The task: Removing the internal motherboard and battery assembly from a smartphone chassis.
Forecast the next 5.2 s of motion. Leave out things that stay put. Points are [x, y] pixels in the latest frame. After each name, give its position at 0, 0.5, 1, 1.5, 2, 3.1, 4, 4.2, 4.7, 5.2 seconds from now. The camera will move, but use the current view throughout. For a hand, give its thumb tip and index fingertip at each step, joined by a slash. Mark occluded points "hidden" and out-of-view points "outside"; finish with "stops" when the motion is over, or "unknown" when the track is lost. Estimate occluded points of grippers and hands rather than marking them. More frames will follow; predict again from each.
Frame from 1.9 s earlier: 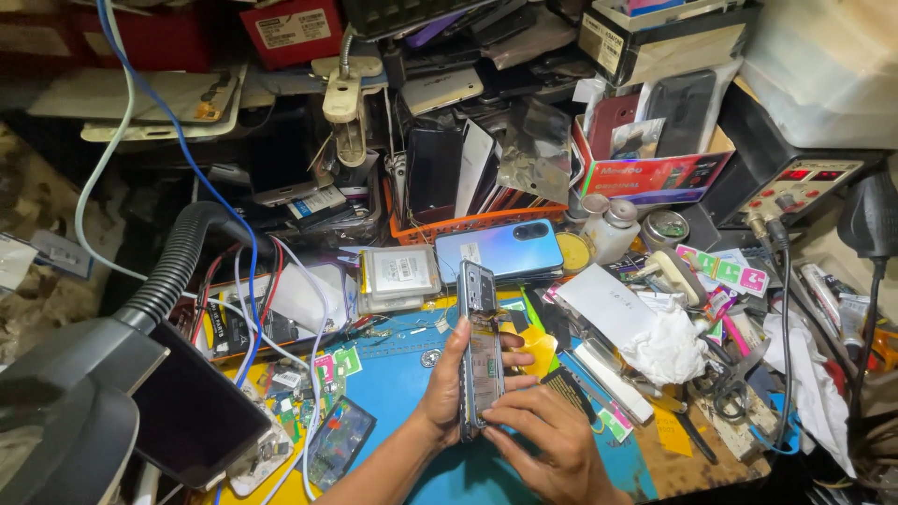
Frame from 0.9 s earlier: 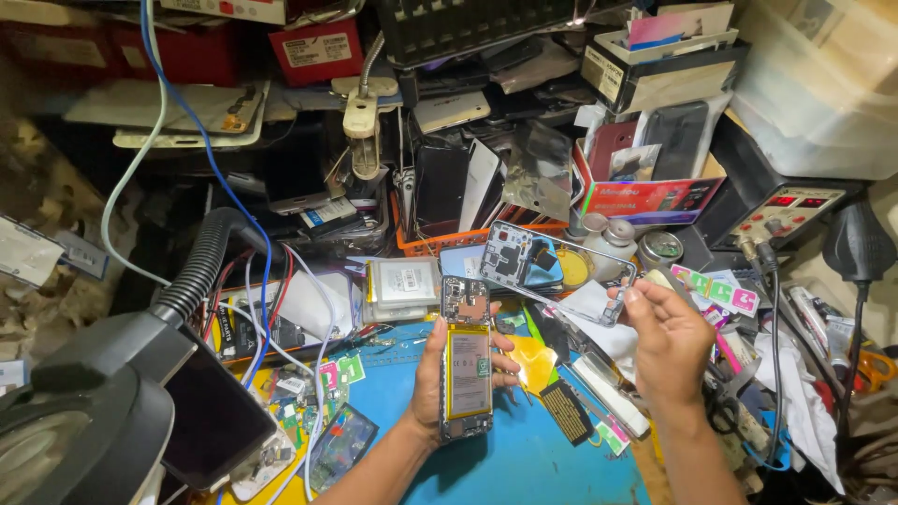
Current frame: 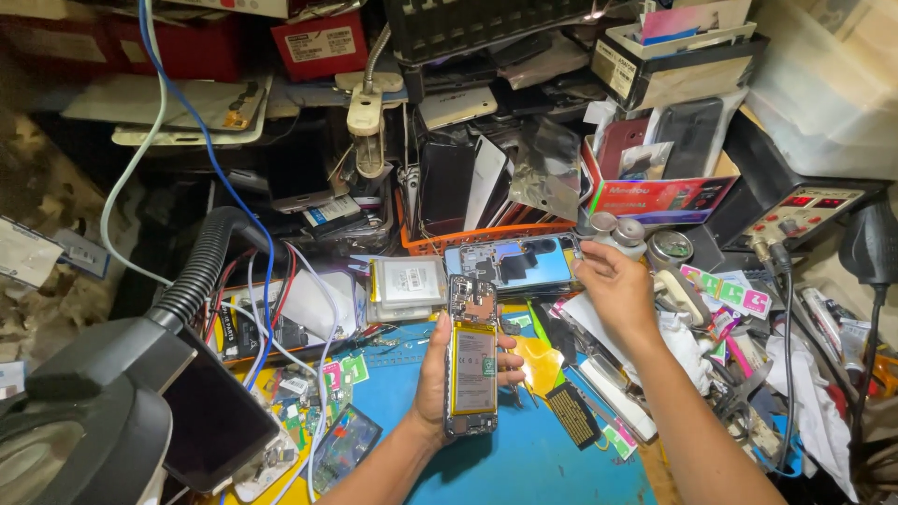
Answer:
opened smartphone with yellow-edged battery: [473, 356] [487, 359] [497, 369] [500, 373] [502, 377] [494, 371] [490, 361] [491, 361] [494, 358] [500, 357]
left hand: [442, 316]/[502, 319] [457, 315]/[523, 322] [476, 323]/[540, 340] [478, 327]/[535, 353] [486, 335]/[542, 365] [470, 320]/[537, 335] [491, 384]/[526, 332] [496, 388]/[525, 329] [503, 378]/[523, 339] [514, 382]/[521, 344]
right hand: [576, 263]/[580, 246] [550, 332]/[548, 313] [546, 358]/[547, 339] [534, 360]/[534, 347] [530, 356]/[534, 359] [549, 363]/[545, 351] [513, 381]/[516, 375] [515, 380]/[517, 371] [522, 387]/[531, 343] [528, 391]/[535, 350]

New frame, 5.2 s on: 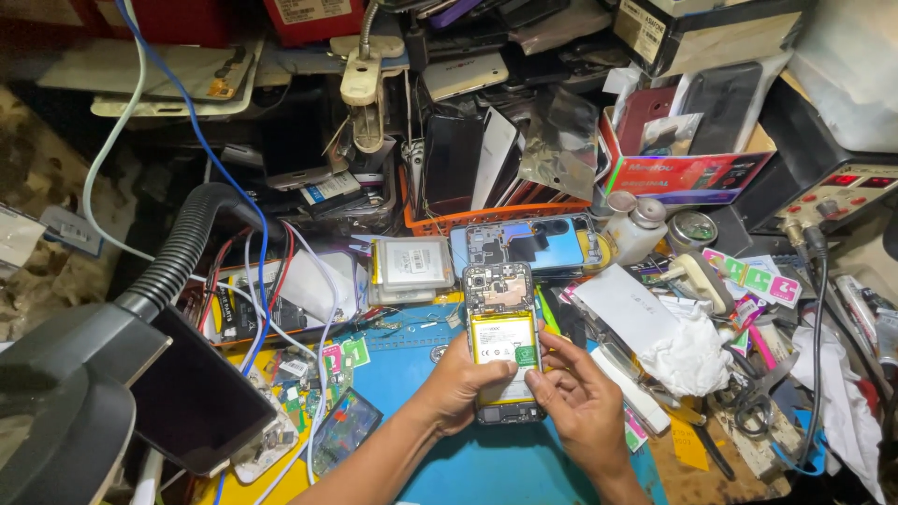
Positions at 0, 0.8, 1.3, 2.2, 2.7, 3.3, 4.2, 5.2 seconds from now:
opened smartphone with yellow-edged battery: [504, 344] [500, 340] [500, 340] [502, 337] [497, 336] [501, 341] [496, 339] [523, 409]
left hand: [518, 370]/[527, 330] [522, 348]/[527, 333] [520, 346]/[528, 327] [517, 343]/[528, 332] [514, 339]/[523, 324] [514, 342]/[529, 324] [511, 340]/[527, 319] [538, 406]/[543, 396]
right hand: [532, 379]/[541, 337] [525, 362]/[529, 347] [535, 358]/[536, 354] [533, 352]/[536, 365] [519, 357]/[532, 336] [541, 351]/[543, 349] [539, 362]/[542, 367] [522, 344]/[519, 337]

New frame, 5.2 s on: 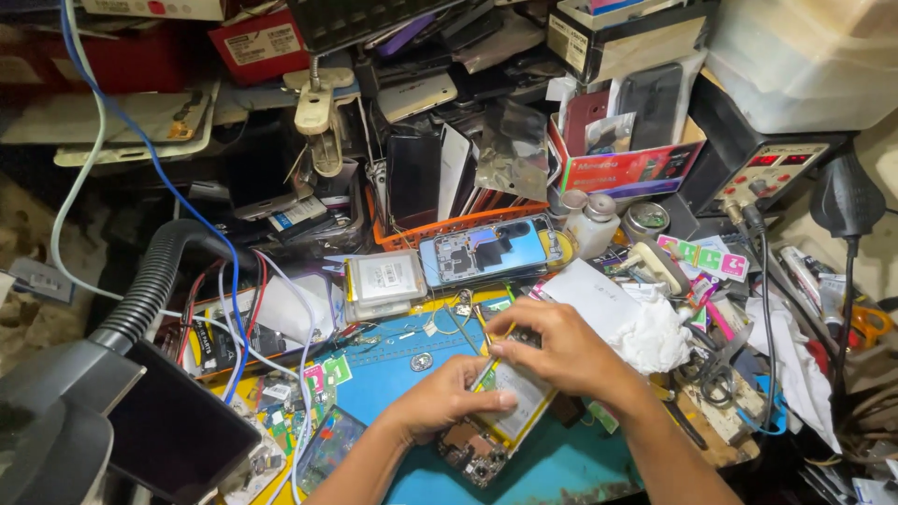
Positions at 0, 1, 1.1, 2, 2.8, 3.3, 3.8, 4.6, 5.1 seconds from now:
opened smartphone with yellow-edged battery: [500, 407] [484, 355] [484, 355] [481, 352] [484, 351] [481, 349] [485, 352] stops
left hand: [514, 402]/[519, 393] [476, 335]/[487, 322] [479, 337]/[490, 324] [478, 336]/[487, 314] [480, 337]/[489, 313] [473, 334]/[483, 313] [479, 339]/[489, 316] [483, 341]/[494, 313] [479, 338]/[490, 320]
right hand: [491, 345]/[489, 339] [512, 369]/[513, 361] [514, 366]/[514, 363] [509, 363]/[509, 357] [511, 354]/[510, 353] [502, 353]/[515, 328] [519, 345]/[517, 344] [519, 325]/[518, 332] [500, 339]/[515, 309]

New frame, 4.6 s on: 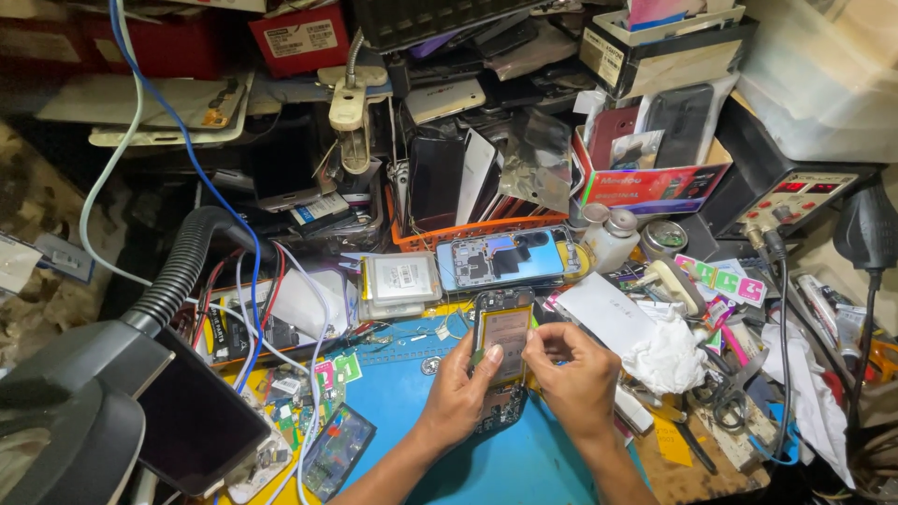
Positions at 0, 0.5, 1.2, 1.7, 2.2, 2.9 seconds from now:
left hand: [499, 348]/[509, 320] [493, 344]/[503, 327] [500, 352]/[506, 322] [507, 359]/[512, 329] [499, 347]/[524, 325] [496, 338]/[507, 355]
right hand: [534, 335]/[533, 341] [514, 347]/[530, 318] [513, 346]/[535, 331] [503, 348]/[504, 356] [503, 345]/[506, 355] [495, 364]/[507, 383]

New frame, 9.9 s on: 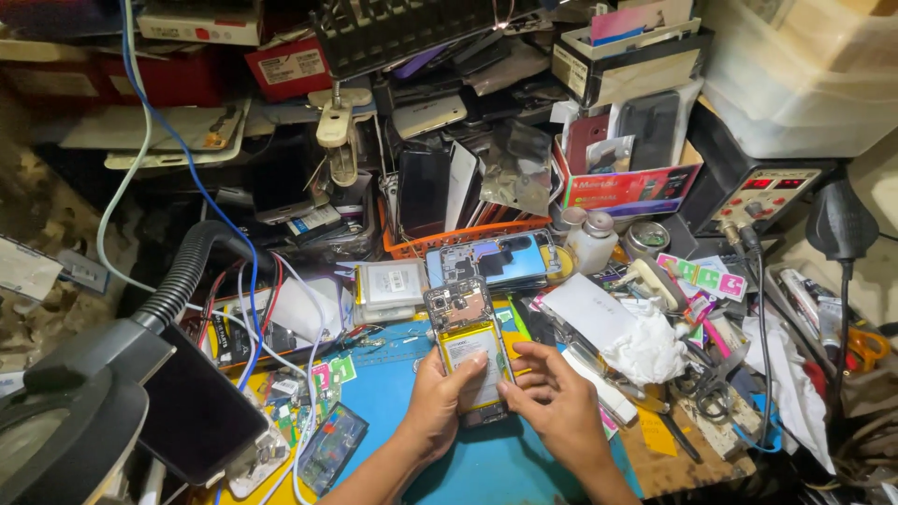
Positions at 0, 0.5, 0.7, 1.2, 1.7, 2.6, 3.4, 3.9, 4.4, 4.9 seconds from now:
opened smartphone with yellow-edged battery: [471, 353] [468, 350] [452, 348] stops
black pry card with yellow print: [550, 395] [550, 395] [550, 395] [550, 395] [553, 384] [506, 365] [518, 379] [488, 378] [482, 380] [484, 367]
left hand: [483, 357]/[479, 340] [467, 349]/[414, 306] [477, 365]/[407, 307] [466, 353]/[400, 305] [474, 355]/[403, 299] [478, 358]/[459, 364] stops
right hand: [502, 386]/[514, 352] [502, 375]/[504, 362] [491, 379]/[492, 367] [556, 391]/[565, 365] [559, 398]/[578, 407] [528, 398]/[518, 354] [517, 390]/[512, 369] [499, 387]/[508, 408] [489, 397]/[502, 414] [494, 377]/[497, 372]

